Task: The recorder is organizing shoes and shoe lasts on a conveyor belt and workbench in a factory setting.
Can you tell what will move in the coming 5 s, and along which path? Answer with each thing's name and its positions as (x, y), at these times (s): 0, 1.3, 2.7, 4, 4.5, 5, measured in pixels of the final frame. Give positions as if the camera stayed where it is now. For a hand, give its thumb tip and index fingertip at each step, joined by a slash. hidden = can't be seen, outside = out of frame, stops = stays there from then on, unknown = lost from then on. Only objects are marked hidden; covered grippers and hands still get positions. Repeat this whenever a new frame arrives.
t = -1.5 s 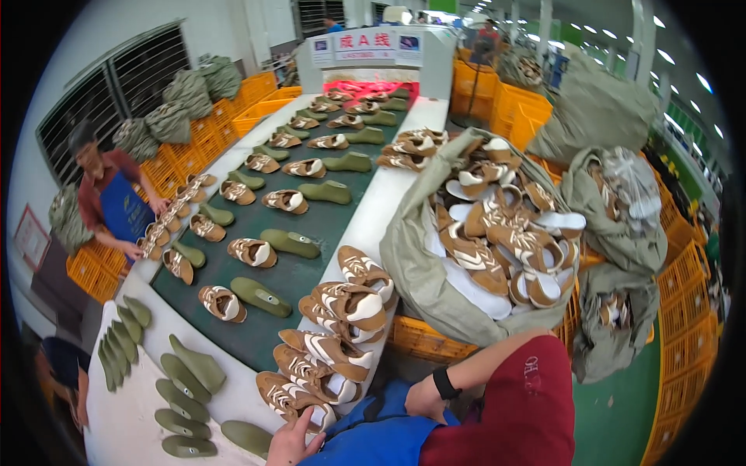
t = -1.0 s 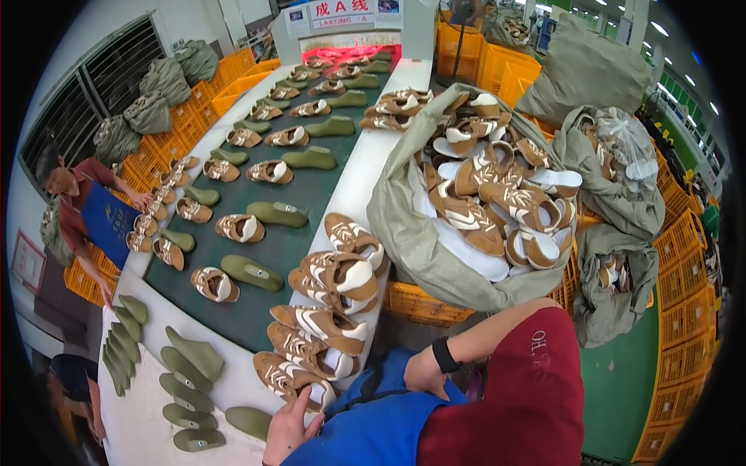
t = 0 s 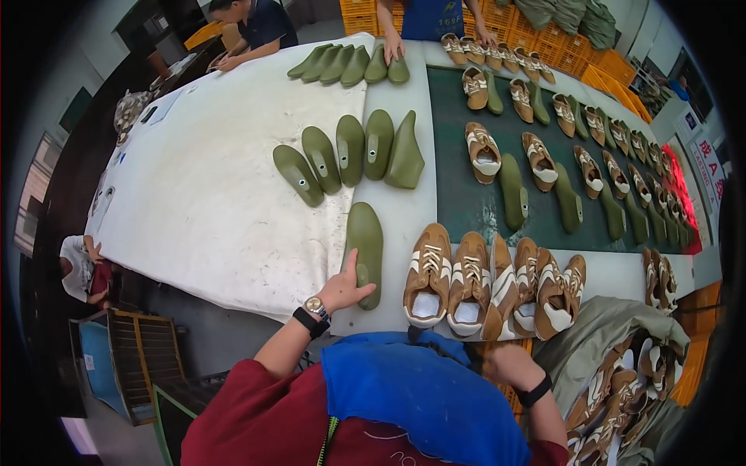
brown and white sneaker: (469, 283) (469, 283) (484, 279) (487, 285) (459, 272) (438, 270)
left hand: (372, 286)/(349, 249) (447, 307)/(457, 283) (465, 289)/(467, 274) (460, 298)/(465, 280) (444, 282)/(451, 273) (447, 286)/(445, 272)
right hand: (483, 370)/(489, 365) (487, 322)/(502, 303) (478, 301)/(484, 290) (467, 313)/(475, 308) (446, 327)/(457, 317) (446, 339)/(461, 328)

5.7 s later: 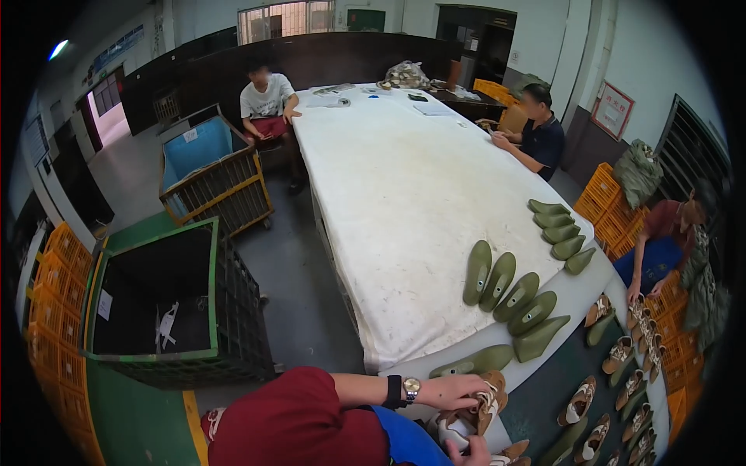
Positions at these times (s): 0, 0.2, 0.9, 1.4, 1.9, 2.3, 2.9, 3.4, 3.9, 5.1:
green shoe last: (476, 362) (476, 362) (471, 359) (471, 360) (476, 363) (480, 363) (475, 363) (482, 364) (487, 364) (491, 371)
brown and white sneaker: (480, 408) (505, 428) (485, 433) (482, 439) stops
left hand: (472, 406)/(483, 394) (474, 376)/(488, 356) (454, 360)/(463, 339) (456, 367)/(458, 344) (463, 371)/(464, 348) (468, 370)/(467, 351) (460, 367)/(459, 345) (466, 374)/(472, 348) (472, 383)/(474, 353) (472, 377)/(479, 359)
right hand: (452, 443)/(465, 445) (470, 453)/(481, 456) (444, 449)/(449, 444) outside outside/(505, 465) (626, 395)/(624, 388) (677, 402)/(677, 394) (613, 382)/(630, 359) (464, 411)/(465, 392) (482, 368)/(481, 366)

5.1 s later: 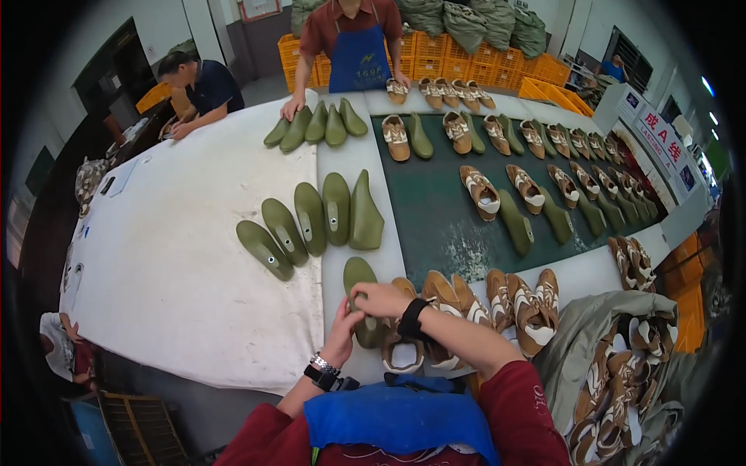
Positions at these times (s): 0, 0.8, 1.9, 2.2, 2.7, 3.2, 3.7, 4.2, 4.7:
green shoe last: (364, 297) (456, 220) (472, 224) stops
brown and white sneaker: (403, 332) (403, 332) (398, 317) (394, 324) (365, 324) (366, 324) (415, 289) (437, 200) (439, 191)
left hand: (363, 314)/(349, 293) (398, 259)/(402, 254) (395, 323)/(382, 297) (391, 334)/(367, 307) (342, 300)/(350, 284) (358, 309)/(366, 297) (354, 315)/(347, 298) (353, 360)/(344, 326) (354, 358)/(345, 324)
right hand: (358, 300)/(357, 297) (466, 238)/(462, 229) (417, 368)/(408, 358) (410, 372)/(407, 360) (396, 370)/(388, 357) (385, 382)/(394, 366) (431, 333)/(437, 314) (440, 220)/(446, 209) (437, 241)/(430, 225)

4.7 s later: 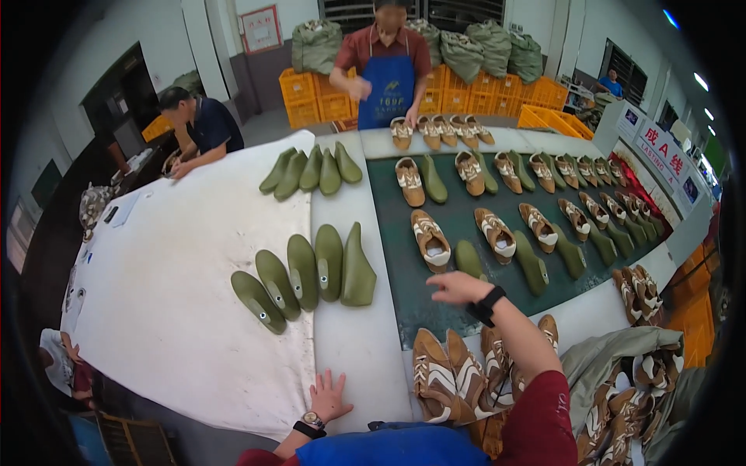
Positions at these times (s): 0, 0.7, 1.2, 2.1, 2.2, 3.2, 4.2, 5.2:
green shoe last: (357, 268) (357, 268) (357, 268) (357, 268) (357, 268) (357, 268) (354, 271) (385, 335)
green shoe last: (329, 262) (329, 262) (329, 262) (329, 262) (329, 262) (329, 262) (331, 262) (360, 336)
green shoe last: (302, 271) (302, 271) (302, 271) (302, 271) (302, 271) (302, 271) (304, 264) (331, 345)
left hand: (351, 408)/(342, 375) (348, 403)/(339, 370) (353, 400)/(347, 368) outside outside (333, 450)/(329, 445) (332, 274)/(314, 275) (335, 338)/(317, 326)
right hand: (434, 298)/(427, 281) outside/(457, 450) (472, 462)/(460, 432) (470, 433)/(464, 422) (472, 435)/(465, 425) (469, 457)/(439, 437) (346, 276)/(366, 262) (377, 355)/(388, 316)

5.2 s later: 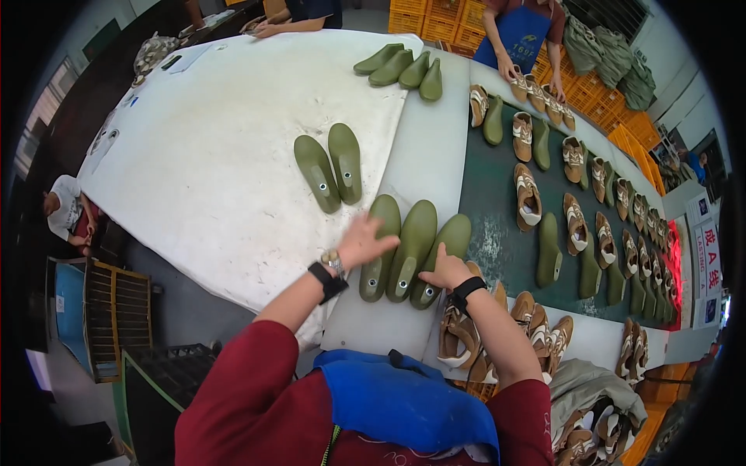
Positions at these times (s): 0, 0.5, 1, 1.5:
green shoe last: (442, 259) (443, 258) (452, 262) (478, 249)
green shoe last: (345, 162) (344, 154) (340, 230) (341, 240)
green shoe last: (316, 172) (313, 155) (308, 216) (310, 225)
left hand: (391, 241)/(374, 222) (348, 169)/(329, 170) (325, 252)/(309, 244) (326, 265)/(311, 250)
right hand: (421, 276)/(447, 242) (416, 272)/(432, 244) (425, 273)/(439, 249) (487, 233)/(488, 231)

